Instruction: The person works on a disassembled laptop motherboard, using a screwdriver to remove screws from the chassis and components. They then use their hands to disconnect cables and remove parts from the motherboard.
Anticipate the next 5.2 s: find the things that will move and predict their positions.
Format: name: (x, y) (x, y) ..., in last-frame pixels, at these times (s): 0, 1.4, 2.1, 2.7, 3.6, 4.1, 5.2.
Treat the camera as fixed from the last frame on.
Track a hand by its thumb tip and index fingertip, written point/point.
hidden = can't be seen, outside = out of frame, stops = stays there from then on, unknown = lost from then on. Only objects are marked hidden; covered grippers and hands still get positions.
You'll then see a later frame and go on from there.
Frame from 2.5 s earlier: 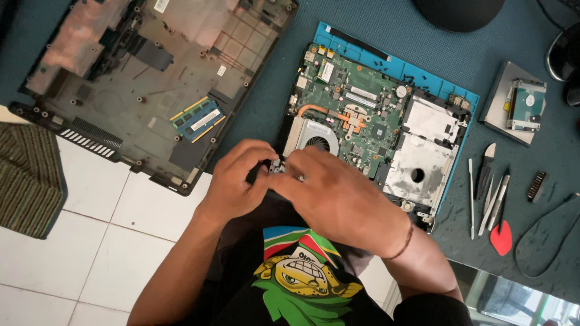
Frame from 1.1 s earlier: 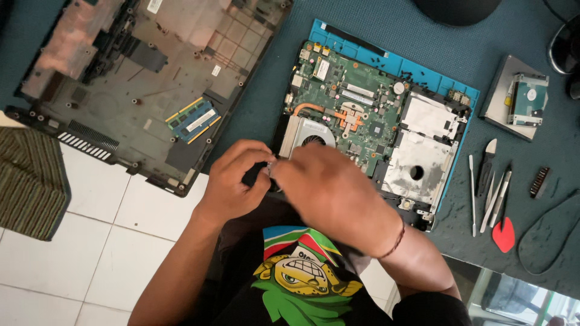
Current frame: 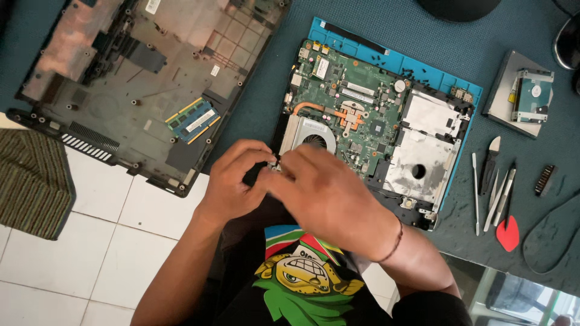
red and black screwdriver: hidden (295, 175) (288, 185) (370, 172) (403, 192) (441, 162) (444, 149)
left hand: (262, 166)/(273, 159) (265, 166)/(273, 160) (263, 167)/(274, 159) (282, 173)/(283, 161) (399, 174)/(396, 170) (412, 124)/(401, 128) (369, 40)/(375, 41)
right hand: (280, 177)/(274, 183) (291, 177)/(273, 183) (300, 187)/(289, 188) (365, 170)/(379, 157) (409, 200)/(413, 190) (435, 163)/(427, 143) (437, 152)/(437, 139)

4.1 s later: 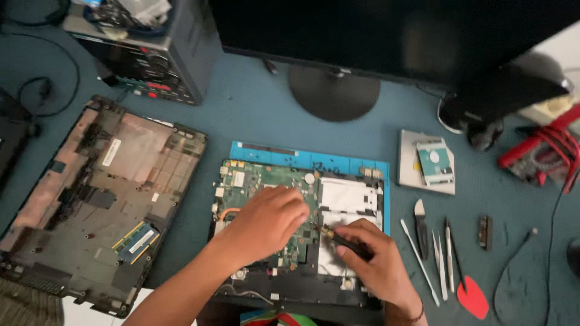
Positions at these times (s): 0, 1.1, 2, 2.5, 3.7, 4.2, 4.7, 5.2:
red and black screwdriver: (346, 243) (349, 228) (322, 246) (285, 218) (242, 177) (251, 153) (303, 134) (321, 134)
small wireless card with white label: (237, 179) (237, 179) (237, 179) (237, 179) (230, 182) (232, 159) (290, 143) (310, 139)
left hand: (305, 217)/(300, 220) (271, 154)/(278, 153) (211, 206)/(220, 199) (232, 196)/(237, 167) (226, 192)/(222, 159) (223, 167)/(219, 139) (282, 148)/(290, 125) (293, 139)/(303, 117)
right hand: (339, 245)/(332, 227) (345, 233)/(343, 220) (324, 253)/(322, 240) (284, 223)/(282, 216) (236, 189)/(233, 174) (237, 167)/(235, 154) (297, 152)/(311, 149) (312, 147)/(323, 144)

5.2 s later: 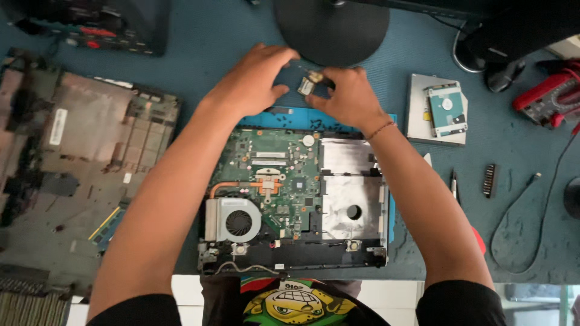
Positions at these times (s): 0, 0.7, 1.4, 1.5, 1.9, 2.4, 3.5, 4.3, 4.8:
red and black screwdriver: (320, 80) (344, 95) (403, 204) (398, 205) (402, 208) (390, 212) stops
open laptop chassis with green motherboard: (294, 201) (294, 201) (294, 201) (294, 201) (294, 201) (296, 193) (297, 189) (291, 192) (291, 192)
left hand: (286, 88)/(297, 59) (267, 122)/(268, 97) (217, 255)/(207, 209) (217, 261)/(208, 212) (197, 268)/(201, 217) (189, 278)/(202, 230) (198, 257)/(197, 241) (205, 236)/(204, 219) (191, 208)/(193, 187)
right hand: (309, 97)/(322, 93) (326, 108)/(336, 93) (404, 212)/(408, 207) (398, 214)/(403, 209) (400, 213)/(408, 210) (376, 216)/(391, 204) (378, 217)/(391, 206) (266, 224)/(266, 219) (263, 224)/(264, 221)

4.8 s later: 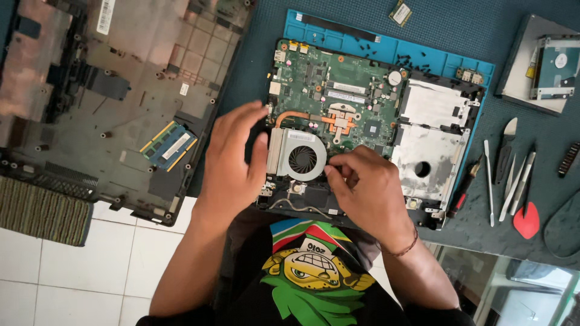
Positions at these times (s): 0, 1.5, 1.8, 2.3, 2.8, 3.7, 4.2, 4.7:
thin black antenna wire: hidden hidden (301, 126) (287, 127) (284, 127) (285, 127) (297, 127) (286, 127)
left hand: (262, 135)/(269, 110) (259, 111)/(254, 92) (250, 117)/(246, 99) (258, 125)/(266, 125) (265, 121)/(263, 127) (266, 113)/(264, 119) (267, 118)/(265, 124) (269, 117)/(268, 131)
right hand: (329, 167)/(330, 164) (313, 122)/(313, 114) (312, 122)/(313, 115) (302, 128)/(307, 132) (299, 125)/(304, 127) (297, 125)/(306, 134) (321, 132)/(321, 135) (299, 131)/(298, 130)

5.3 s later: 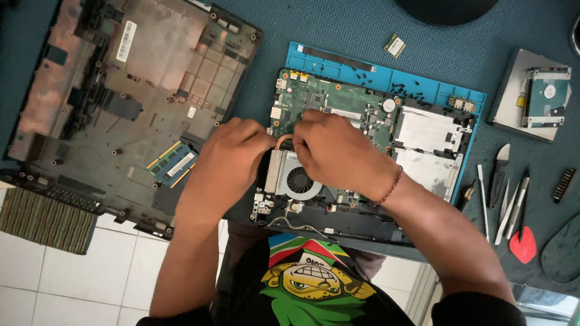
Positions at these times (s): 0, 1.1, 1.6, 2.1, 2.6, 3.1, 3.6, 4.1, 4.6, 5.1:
thin black antenna wire: (285, 149) (286, 149) (286, 149) (290, 151) (287, 150) (301, 163) (307, 157) (308, 149) (308, 160) (312, 161)
left hand: (270, 142)/(271, 151) (254, 141)/(273, 129) (258, 140)/(272, 131) (264, 136)/(277, 132) (269, 140)/(273, 140) (270, 139)/(272, 144) (289, 163)/(292, 157) (298, 149)/(303, 153) (291, 154)/(296, 160) (298, 151)/(304, 157)
right hand: (298, 144)/(302, 151) (301, 147)/(302, 149) (310, 150)/(309, 154) (307, 161)/(311, 159) (301, 152)/(307, 153) (314, 164)/(313, 164) (311, 162)/(315, 165) (316, 150)/(310, 150) (315, 154)/(317, 160) (322, 155)/(321, 163)

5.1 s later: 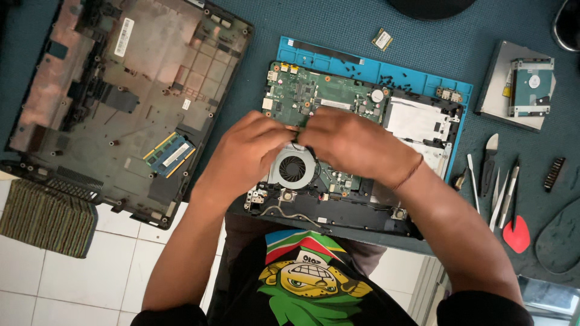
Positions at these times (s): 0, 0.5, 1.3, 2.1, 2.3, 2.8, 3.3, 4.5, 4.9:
thin black antenna wire: (301, 148) (301, 150) (317, 182) (320, 176) (320, 174) (334, 166) (313, 168) (318, 180) (324, 171)
left hand: (287, 138)/(292, 143) (283, 142)/(288, 135) (267, 137)/(269, 130) (255, 132)/(275, 125) (270, 141)/(280, 128) (324, 187)/(327, 175) (320, 184)/(311, 181) (280, 190)/(277, 196) (273, 198)/(269, 203)
right hand: (311, 142)/(310, 149) (322, 155)/(311, 152) (298, 136)/(300, 138) (306, 134)/(303, 137) (318, 130)/(311, 124) (351, 132)/(347, 121) (315, 193)/(316, 174) (312, 201)/(327, 178) (307, 207)/(307, 200)

